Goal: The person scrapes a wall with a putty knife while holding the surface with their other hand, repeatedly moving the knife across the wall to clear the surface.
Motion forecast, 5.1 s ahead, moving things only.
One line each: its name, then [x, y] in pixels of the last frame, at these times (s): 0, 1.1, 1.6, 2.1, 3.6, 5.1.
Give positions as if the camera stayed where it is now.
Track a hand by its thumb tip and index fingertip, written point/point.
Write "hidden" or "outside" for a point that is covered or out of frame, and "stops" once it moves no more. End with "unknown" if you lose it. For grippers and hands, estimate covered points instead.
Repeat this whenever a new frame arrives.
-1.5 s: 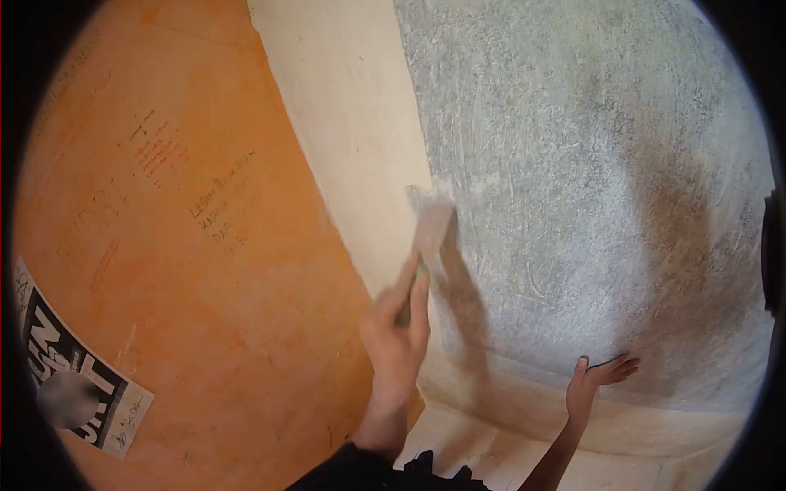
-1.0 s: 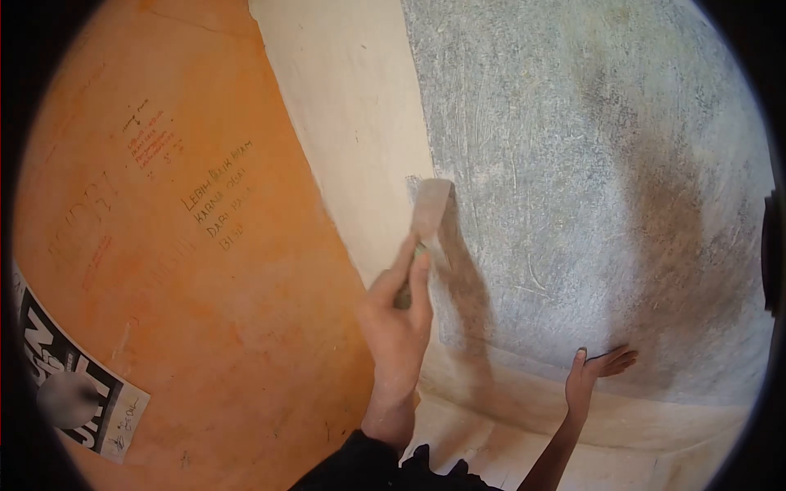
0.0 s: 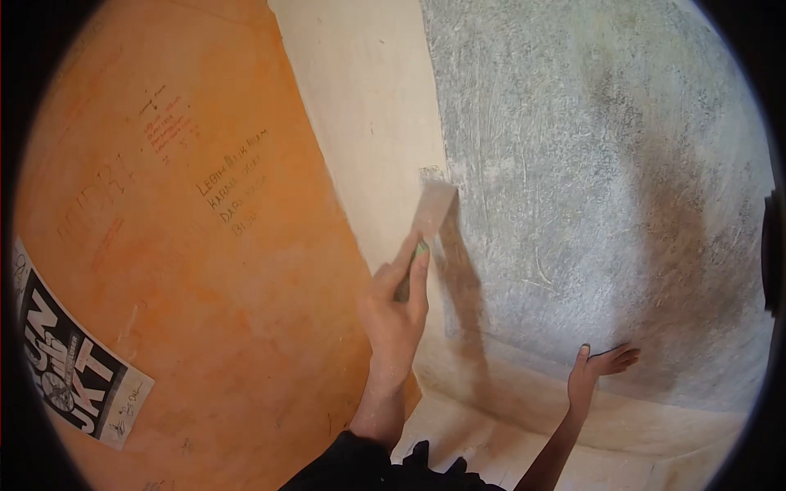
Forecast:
putty knife with green handle: [422, 237] [430, 206] [415, 179] [406, 150] [397, 134] [391, 162]
left hand: [422, 261]/[412, 242] [428, 240]/[416, 218] [419, 210]/[403, 187] [409, 185]/[392, 165] [400, 169]/[389, 148] [394, 197]/[390, 171]

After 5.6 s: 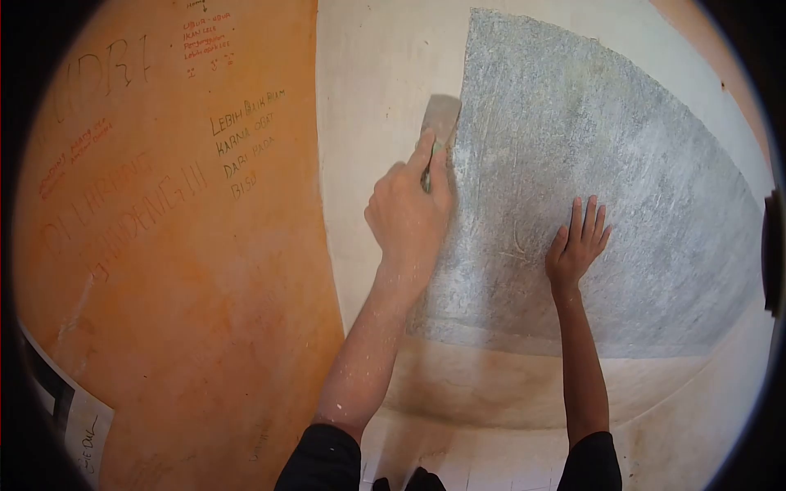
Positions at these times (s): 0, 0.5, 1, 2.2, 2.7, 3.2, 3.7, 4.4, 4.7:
putty knife with green handle: [435, 141] [445, 128] [434, 208] [424, 190] [421, 320] [422, 331] [418, 310] [414, 302] [414, 311]
left hand: [439, 168]/[423, 149] [448, 155]/[433, 136] [440, 220]/[427, 200] [432, 214]/[419, 192] [426, 333]/[416, 317] [424, 343]/[415, 327] [419, 325]/[411, 308] [415, 316]/[407, 297] [416, 322]/[407, 304]

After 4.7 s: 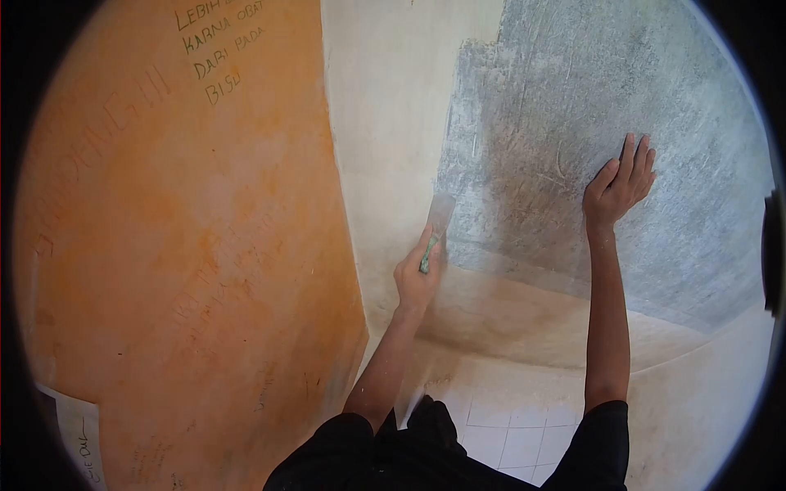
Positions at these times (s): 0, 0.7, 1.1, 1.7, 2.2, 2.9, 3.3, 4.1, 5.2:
putty knife with green handle: [435, 233] [437, 212] [456, 290] [475, 250] [464, 233] [498, 245] [470, 232] [479, 238] [464, 214]
left hand: [436, 245]/[426, 224] [438, 234]/[429, 212] [456, 307]/[446, 289] [483, 264]/[467, 250] [482, 244]/[463, 233] [503, 255]/[492, 244] [479, 241]/[465, 232] [475, 246]/[463, 235] [484, 225]/[466, 217]
right hand: [617, 159]/[629, 134] [616, 160]/[629, 135] [614, 159]/[627, 135] [599, 209]/[646, 193] [602, 232]/[642, 230] stops

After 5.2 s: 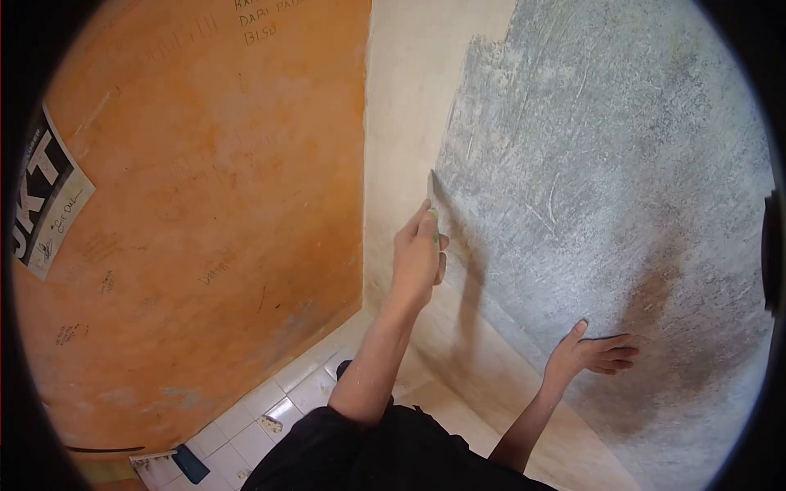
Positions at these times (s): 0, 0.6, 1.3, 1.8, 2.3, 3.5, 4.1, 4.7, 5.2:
putty knife with green handle: [431, 209] [455, 209] [453, 183] [446, 174] [454, 103] [439, 73] [444, 76] [435, 78] [442, 93]
left hand: [439, 225]/[438, 216] [446, 215]/[446, 204] [455, 200]/[450, 178] [447, 198]/[443, 168] [444, 121]/[451, 90] [417, 82]/[421, 83] [415, 82]/[409, 91] [408, 84]/[406, 95] [420, 93]/[431, 96]

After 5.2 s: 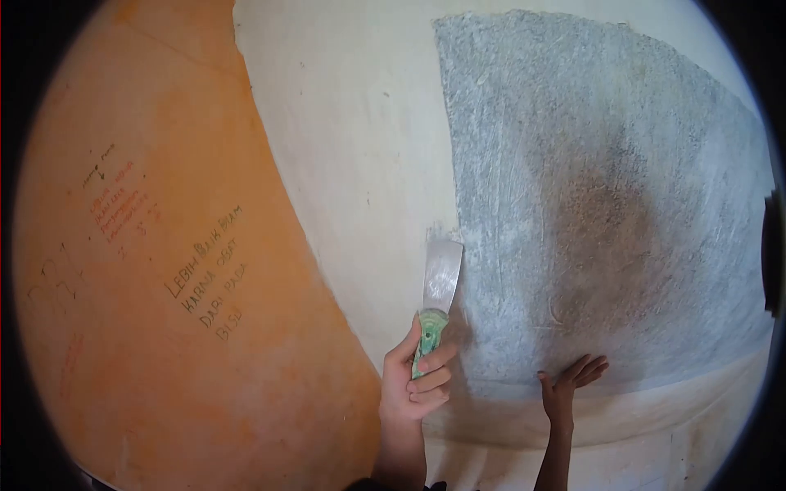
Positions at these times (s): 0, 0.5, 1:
putty knife with green handle: [435, 309] [431, 306] [422, 269]
left hand: [411, 314]/[433, 325] [406, 311]/[425, 324] [399, 287]/[419, 314]

